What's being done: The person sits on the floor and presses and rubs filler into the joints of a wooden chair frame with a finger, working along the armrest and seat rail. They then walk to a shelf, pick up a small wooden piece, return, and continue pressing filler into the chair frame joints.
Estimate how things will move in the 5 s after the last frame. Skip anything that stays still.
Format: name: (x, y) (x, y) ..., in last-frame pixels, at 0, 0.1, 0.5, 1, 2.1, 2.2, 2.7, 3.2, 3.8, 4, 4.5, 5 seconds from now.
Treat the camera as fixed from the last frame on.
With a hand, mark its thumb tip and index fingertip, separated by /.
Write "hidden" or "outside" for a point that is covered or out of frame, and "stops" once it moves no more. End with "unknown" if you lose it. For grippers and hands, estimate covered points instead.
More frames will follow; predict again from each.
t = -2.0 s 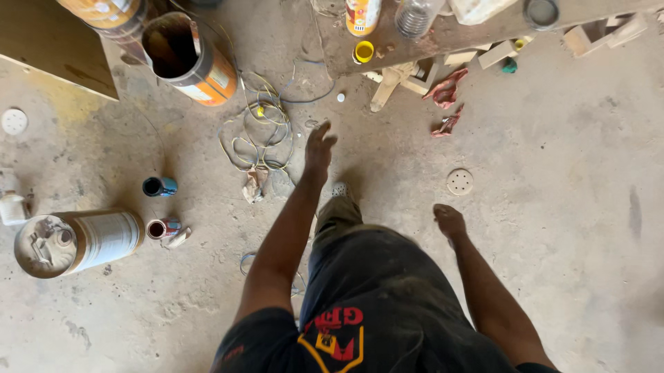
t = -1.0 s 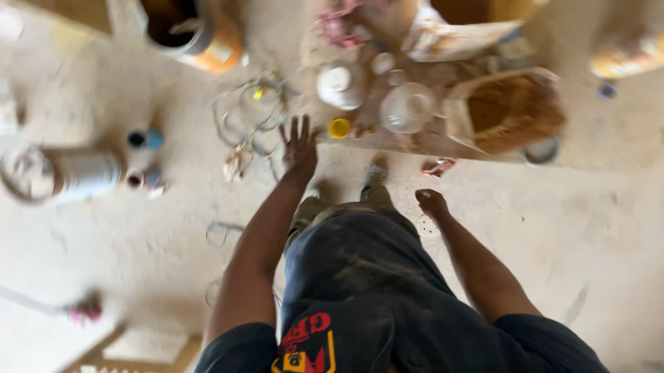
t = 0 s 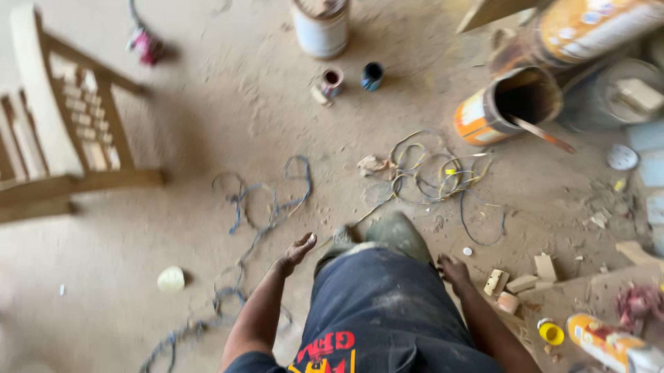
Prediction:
folded beige sandpaper disc: (320, 95) (320, 95) (320, 95) (320, 95) (313, 104) (305, 103) (272, 61) (258, 6) outside outside outside outside
left hand: (319, 233)/(314, 230) (310, 245)/(306, 246) (260, 209)/(266, 227) (242, 109)/(241, 115) (257, 145)/(244, 143) (256, 143)/(245, 140) (271, 39)/(269, 32) outside outside outside outside outside
right hand: (436, 248)/(433, 252) (430, 233)/(428, 232) (384, 149)/(386, 151) (301, 70)/(304, 73) (297, 99)/(306, 95) (293, 95)/(296, 93) (260, 53)/(264, 55) outside outside outside outside outside

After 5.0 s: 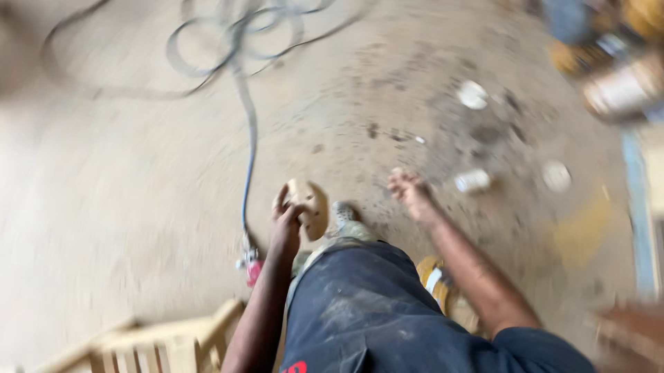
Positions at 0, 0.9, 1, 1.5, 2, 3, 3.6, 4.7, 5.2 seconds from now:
folded beige sandpaper disc: (308, 206) (125, 168) (105, 166) outside outside outside outside outside outside
left hand: (299, 208)/(290, 188) (106, 173)/(77, 180) (87, 172)/(64, 177) outside outside outside outside outside outside
right hand: (397, 175)/(394, 173) (118, 162)/(115, 164) (97, 160)/(93, 162) outside outside outside outside outside outside

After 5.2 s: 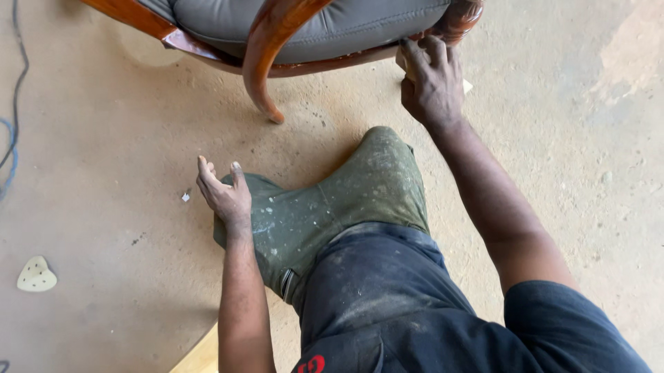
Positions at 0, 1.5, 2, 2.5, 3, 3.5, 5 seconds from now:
folded beige sandpaper disc: (417, 68) (433, 85) (334, 92) (322, 106) (319, 109) (279, 131) (380, 115)
left hand: (235, 163)/(198, 155) (246, 151)/(215, 138) (241, 154)/(207, 140) (242, 155)/(210, 141) (243, 152)/(210, 139) (244, 152)/(210, 139) (314, 97)/(297, 73)
right hand: (414, 76)/(405, 40) (409, 73)/(404, 32) (333, 101)/(313, 93) (318, 116)/(295, 108) (321, 120)/(295, 111) (276, 146)/(249, 124) (358, 113)/(331, 92)

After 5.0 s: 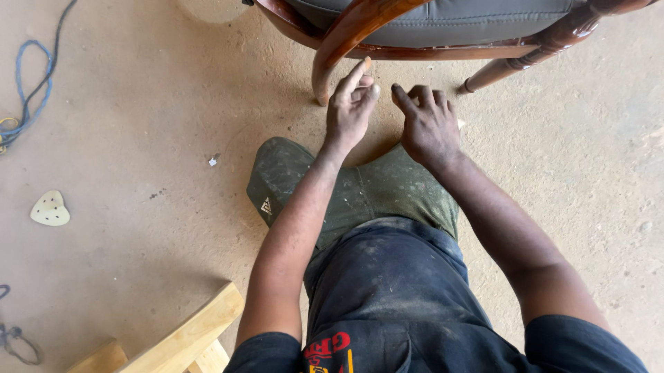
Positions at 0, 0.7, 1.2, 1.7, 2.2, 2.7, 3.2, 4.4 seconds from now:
folded beige sandpaper disc: (441, 119) (416, 132) (428, 141) (425, 141) (425, 138) (427, 148) (426, 147) (433, 150)
left hand: (377, 87)/(364, 58) (388, 82)/(356, 53) (392, 87)/(365, 57) (365, 89)/(362, 51) (358, 83)/(359, 53) (357, 84)/(373, 52) (363, 87)/(371, 48) (374, 84)/(361, 47)
right hand: (417, 113)/(395, 85) (423, 144)/(409, 121) (430, 154)/(426, 130) (428, 154)/(424, 130) (429, 153)/(424, 127) (428, 158)/(426, 134) (427, 158)/(424, 134) (433, 158)/(432, 135)

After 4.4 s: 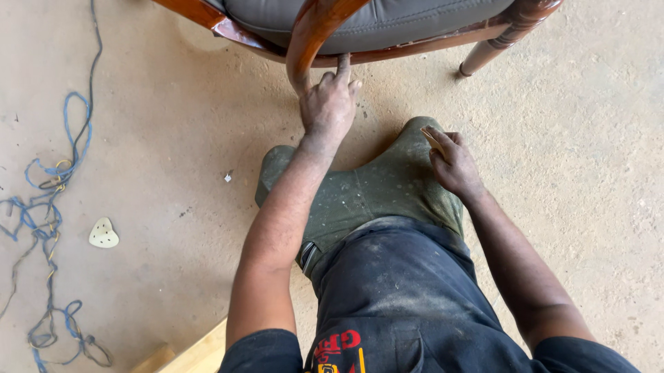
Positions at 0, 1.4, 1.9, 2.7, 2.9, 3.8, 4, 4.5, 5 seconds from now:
folded beige sandpaper disc: (433, 143) (431, 134) (407, 95) (439, 84) (486, 85) (567, 84) (513, 88) (483, 89) (404, 90)
left hand: (360, 86)/(340, 52) (345, 97)/(323, 71) (310, 151)/(291, 131) stops
right hand: (434, 152)/(431, 128) (431, 143)/(423, 116) (367, 100)/(342, 65) (394, 82)/(373, 48) (448, 78)/(426, 38) (525, 68)/(517, 16) (471, 69)/(456, 32) (430, 79)/(428, 40) (352, 89)/(348, 52)

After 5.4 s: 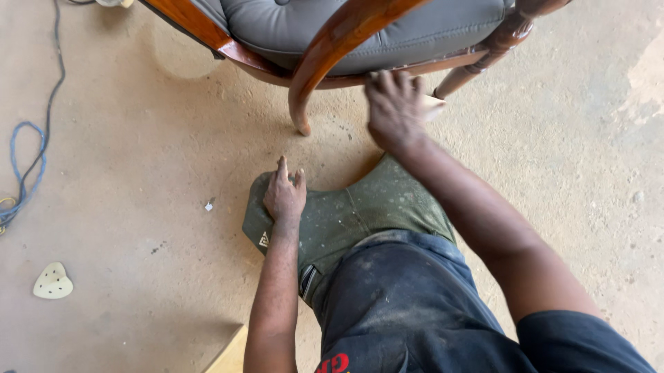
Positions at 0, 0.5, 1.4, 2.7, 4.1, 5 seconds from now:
folded beige sandpaper disc: (430, 105) (465, 113) (313, 195) (357, 179) (457, 126) (389, 130)
left hand: (300, 171)/(281, 156) (302, 172)/(283, 157) (274, 177)/(295, 166) (341, 147)/(321, 131) (332, 166)/(313, 150) (333, 163)/(311, 148)
right hand: (384, 102)/(374, 83) (426, 96)/(414, 54) (329, 93)/(349, 104) (351, 164)/(347, 161) (412, 90)/(420, 64) (342, 108)/(339, 78)

